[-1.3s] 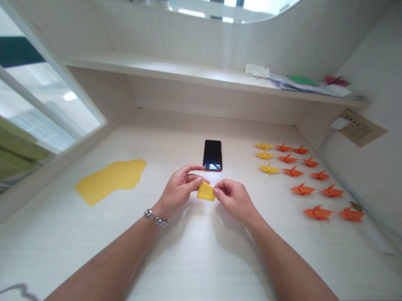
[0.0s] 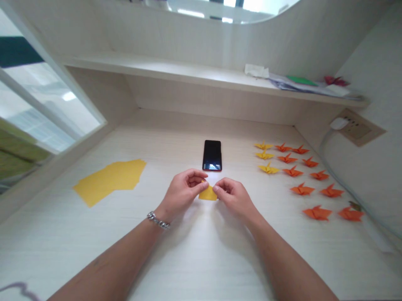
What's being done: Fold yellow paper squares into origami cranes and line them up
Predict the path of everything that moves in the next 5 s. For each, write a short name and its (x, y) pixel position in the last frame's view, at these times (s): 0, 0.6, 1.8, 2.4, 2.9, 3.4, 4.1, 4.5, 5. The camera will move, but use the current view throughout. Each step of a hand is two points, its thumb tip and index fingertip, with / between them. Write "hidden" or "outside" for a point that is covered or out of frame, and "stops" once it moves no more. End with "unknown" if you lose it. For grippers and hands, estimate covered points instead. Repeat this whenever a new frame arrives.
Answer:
left hand: (208, 184)/(207, 179) (200, 192)/(202, 196) (213, 191)/(213, 189) (214, 190)/(213, 188) (212, 189)/(211, 190) (212, 193)/(212, 195) (212, 194)/(211, 197) (214, 195)/(215, 194) (210, 186)/(215, 186)

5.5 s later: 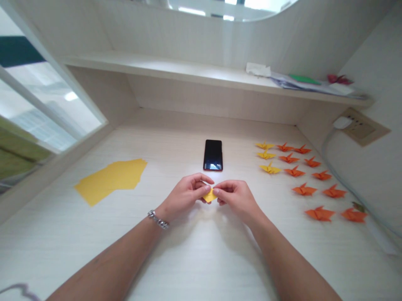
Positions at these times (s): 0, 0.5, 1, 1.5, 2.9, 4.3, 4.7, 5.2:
folded yellow origami paper: (210, 196) (212, 192) (211, 191) (213, 193) (211, 187) (213, 188) (212, 190) (211, 194)
left hand: (213, 189)/(214, 185) (215, 191)/(214, 182) (216, 198)/(216, 189) (213, 192)/(215, 188) (212, 183)/(213, 180) (212, 184)/(214, 180) stops
right hand: (213, 191)/(211, 191) (215, 188)/(214, 189) (215, 187)/(215, 190) (215, 186)/(213, 189) (217, 186)/(214, 183) (218, 184)/(217, 184) (214, 187)/(213, 190) (213, 187)/(213, 193)

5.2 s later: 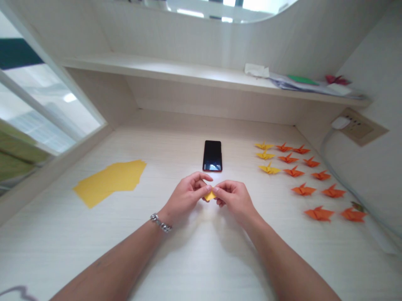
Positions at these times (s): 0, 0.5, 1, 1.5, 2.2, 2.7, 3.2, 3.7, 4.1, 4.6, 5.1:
folded yellow origami paper: (210, 195) (209, 197) (208, 192) (210, 189) (208, 188) (211, 193) (210, 200) (225, 190) (218, 189) (214, 177) (213, 183)
left hand: (213, 187)/(213, 182) (213, 189)/(210, 194) (213, 188)/(211, 194) (212, 186)/(210, 191) (210, 184)/(209, 190) (212, 187)/(211, 192) (214, 192)/(214, 198) (204, 193)/(205, 197) (215, 193)/(219, 185) (213, 182)/(213, 185) (213, 182)/(214, 184)
right hand: (212, 188)/(212, 194) (212, 191)/(212, 196) (214, 189)/(215, 195) (216, 187)/(216, 192) (218, 188)/(218, 194) (223, 194)/(219, 196) (219, 192)/(218, 196) (231, 184)/(232, 190) (226, 180)/(225, 184) (216, 185)/(218, 176) (218, 180)/(216, 185)

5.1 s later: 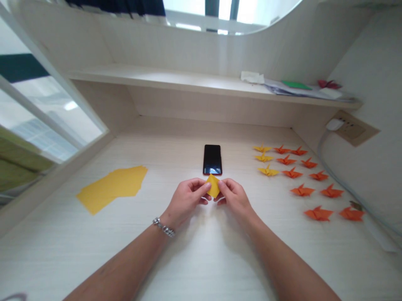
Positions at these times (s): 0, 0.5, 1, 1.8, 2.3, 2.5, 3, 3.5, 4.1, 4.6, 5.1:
folded yellow origami paper: (213, 186) (215, 189) (216, 190) (213, 192) (213, 191) (212, 188) (213, 190) (207, 186) (209, 200) (218, 190) (219, 194)
left hand: (213, 185)/(214, 187) (216, 188)/(213, 191) (216, 190)/(212, 193) (212, 186)/(212, 189) (211, 185)/(210, 188) (209, 183)/(208, 185) (210, 185)/(210, 181) (207, 183)/(208, 180) (209, 192)/(215, 181) (214, 193)/(216, 182) (215, 197)/(217, 187)
right hand: (218, 183)/(216, 188) (220, 185)/(217, 186) (221, 187)/(217, 184) (220, 186)/(219, 186) (222, 186)/(217, 184) (221, 186)/(217, 182) (220, 186)/(215, 183) (216, 194)/(210, 189) (214, 195)/(215, 188) (217, 190)/(221, 184) (215, 195)/(217, 186)

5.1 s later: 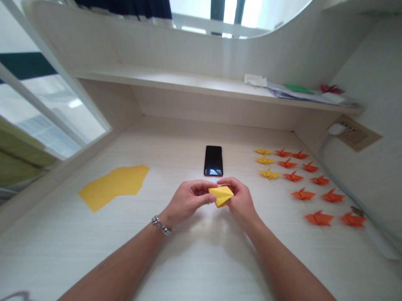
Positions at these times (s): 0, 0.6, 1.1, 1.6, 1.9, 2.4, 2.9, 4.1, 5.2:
folded yellow origami paper: (220, 195) (218, 190) (218, 189) (218, 191) (216, 191) (209, 196) (210, 200) (211, 200) (212, 209)
left hand: (217, 198)/(219, 188) (216, 189)/(218, 188) (218, 188)/(220, 184) (218, 192)/(218, 180) (218, 197)/(219, 180) (211, 190)/(215, 184) (215, 196)/(222, 188) (217, 196)/(223, 191) (217, 204)/(218, 213)
right hand: (216, 196)/(218, 187) (221, 190)/(219, 189) (223, 189)/(218, 189) (222, 191)/(217, 191) (222, 192)/(217, 190) (218, 188)/(213, 189) (213, 196)/(212, 190) (215, 193)/(212, 189) (216, 193)/(213, 194)

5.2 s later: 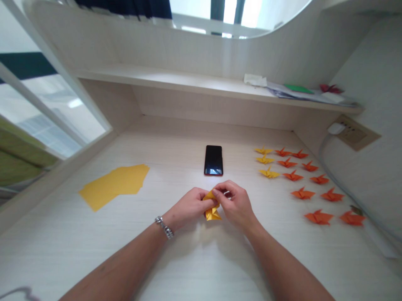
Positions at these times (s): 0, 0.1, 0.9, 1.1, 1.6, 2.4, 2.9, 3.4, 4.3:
folded yellow origami paper: (212, 207) (212, 207) (211, 197) (215, 193) (218, 191) (219, 195) (219, 196) (218, 198) (216, 200)
left hand: (217, 203)/(218, 212) (217, 204)/(218, 213) (215, 192)/(219, 184) (217, 193)/(218, 178) (211, 183)/(216, 179) (215, 190)/(220, 184) stops
right hand: (216, 192)/(213, 193) (216, 192)/(213, 193) (216, 193)/(214, 188) (218, 190)/(216, 185) (220, 185)/(218, 184) (217, 192)/(218, 187) (216, 193)/(216, 189) stops

